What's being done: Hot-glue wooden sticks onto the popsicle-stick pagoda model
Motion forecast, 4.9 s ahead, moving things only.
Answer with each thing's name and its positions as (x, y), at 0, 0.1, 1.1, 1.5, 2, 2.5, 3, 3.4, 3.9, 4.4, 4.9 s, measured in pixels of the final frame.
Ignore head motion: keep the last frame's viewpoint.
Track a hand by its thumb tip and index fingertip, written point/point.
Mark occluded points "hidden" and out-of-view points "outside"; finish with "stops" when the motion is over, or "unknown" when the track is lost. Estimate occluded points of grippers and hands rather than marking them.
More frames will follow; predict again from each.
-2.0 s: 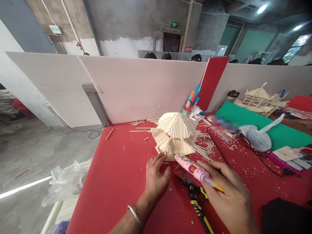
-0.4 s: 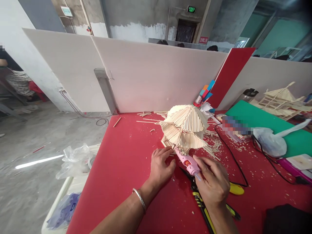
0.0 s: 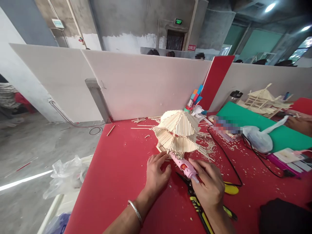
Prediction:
pink hot glue gun: (185, 167) (185, 167) (209, 162) (217, 158) (199, 167) (196, 164) (209, 170) (198, 172) (200, 171) (195, 170) (213, 169)
left hand: (166, 167)/(172, 158) (166, 166)/(172, 157) (166, 164)/(170, 157) (165, 164)/(167, 153) (167, 165)/(170, 156) (167, 166)/(171, 157) (169, 168)/(174, 159) (165, 165)/(170, 156) (166, 164)/(171, 158) (169, 168)/(173, 156) (169, 168)/(172, 156)
right hand: (196, 168)/(190, 160) (196, 168)/(190, 161) (217, 167)/(216, 159) (222, 164)/(224, 157) (209, 171)/(206, 162) (205, 167)/(203, 158) (215, 175)/(214, 166) (209, 176)/(205, 166) (212, 174)/(207, 164) (208, 175)/(202, 165) (222, 175)/(217, 165)

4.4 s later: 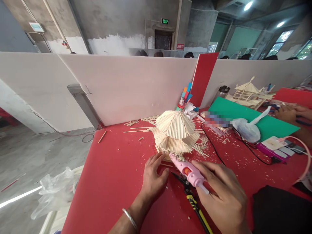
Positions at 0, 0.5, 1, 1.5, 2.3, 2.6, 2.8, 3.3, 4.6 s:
pink hot glue gun: (188, 170) (205, 167) (211, 166) (216, 168) (212, 166) (214, 166) (204, 164) (188, 168) (198, 164)
right hand: (201, 173)/(194, 164) (214, 172)/(209, 163) (221, 171)/(217, 163) (224, 172)/(221, 165) (221, 171)/(217, 163) (222, 171)/(218, 163) (213, 169)/(209, 162) (198, 170)/(192, 162) (208, 170)/(203, 161)

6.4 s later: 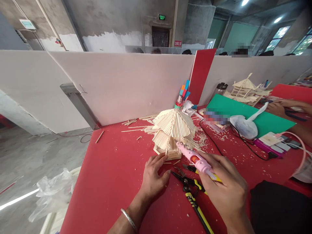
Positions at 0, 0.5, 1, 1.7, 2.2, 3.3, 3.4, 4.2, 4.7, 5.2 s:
pink hot glue gun: (195, 159) (201, 158) (204, 160) (191, 164) (187, 160) (186, 164) (187, 162) (196, 167) (176, 175) (172, 175)
left hand: (167, 171)/(169, 157) (167, 172)/(172, 161) (164, 170)/(165, 155) (169, 172)/(175, 165) (171, 173)/(177, 167) (163, 167)/(167, 159) (163, 168)/(167, 160) (163, 167)/(167, 161) (158, 161)/(162, 162) (160, 161)/(162, 156)
right hand: (201, 164)/(198, 155) (209, 164)/(206, 154) (208, 166)/(207, 157) (198, 168)/(194, 159) (194, 164)/(190, 154) (200, 169)/(191, 158) (199, 167)/(191, 157) (205, 171)/(200, 161) (191, 174)/(180, 166) (185, 172)/(175, 166)

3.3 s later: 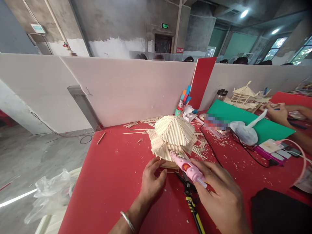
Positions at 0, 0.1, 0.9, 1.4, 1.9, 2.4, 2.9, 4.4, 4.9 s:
pink hot glue gun: (187, 168) (187, 166) (197, 171) (177, 179) (173, 178) (207, 188) (207, 184) (205, 173) (194, 167)
two-tier wooden stick pagoda model: (172, 140) (172, 140) (173, 140) (173, 140) (175, 140) (172, 140) (171, 140) (162, 138) (169, 137)
left hand: (163, 171)/(167, 163) (163, 171)/(168, 163) (164, 170)/(168, 165) (159, 164)/(163, 165) (161, 164)/(163, 159) (162, 166)/(164, 159) (161, 164)/(163, 160) (155, 152)/(155, 155) (158, 150)/(158, 155)
right hand: (200, 173)/(192, 162) (199, 171)/(192, 160) (206, 176)/(200, 165) (192, 178)/(181, 170) (185, 176)/(176, 169) (225, 193)/(211, 177) (223, 188)/(211, 175) (212, 182)/(209, 177) (197, 172)/(195, 165)

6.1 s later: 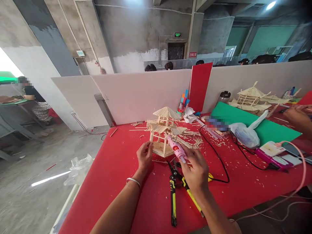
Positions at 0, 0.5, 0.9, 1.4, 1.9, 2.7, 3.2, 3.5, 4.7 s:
pink hot glue gun: (177, 150) (167, 157) (158, 146) (156, 147) (165, 151) (166, 150) (165, 150) (154, 147) (179, 168)
two-tier wooden stick pagoda model: (166, 131) (166, 131) (166, 130) (166, 130) (166, 131) (166, 132) (165, 132) (165, 131) (152, 137)
left hand: (151, 144)/(152, 144) (152, 145)/(154, 144) (152, 146)/(154, 144) (152, 147)/(155, 144) (151, 146)/(154, 145) (152, 147)/(155, 145) (152, 147)/(155, 145) (152, 147)/(155, 146) (141, 150)/(143, 149)
right hand: (183, 155)/(180, 145) (175, 162)/(170, 152) (166, 151)/(162, 143) (165, 150)/(161, 143) (174, 154)/(171, 146) (174, 154)/(171, 146) (171, 154)/(169, 146) (162, 149)/(159, 142) (186, 176)/(184, 166)

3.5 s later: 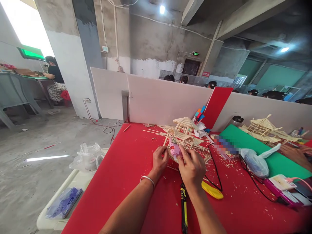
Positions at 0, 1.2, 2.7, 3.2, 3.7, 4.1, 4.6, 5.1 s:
pink hot glue gun: (174, 150) (199, 175) (194, 163) (191, 156) (192, 156) (194, 156) stops
two-tier wooden stick pagoda model: (183, 138) (166, 140) (163, 140) (162, 139) (160, 132) (161, 133) (160, 134) (163, 137)
left hand: (167, 150)/(170, 150) (154, 151)/(156, 150) (153, 148)/(155, 149) (154, 146)/(154, 148) (154, 139)/(154, 141) (157, 139)/(158, 136) (157, 138)/(158, 135) (160, 140)/(160, 136)
right hand: (181, 153)/(180, 146) (206, 184)/(203, 174) (200, 170)/(195, 169) (195, 162)/(193, 164) (197, 161)/(194, 164) (198, 161)/(195, 164) (199, 160)/(195, 162) (202, 163)/(197, 165)

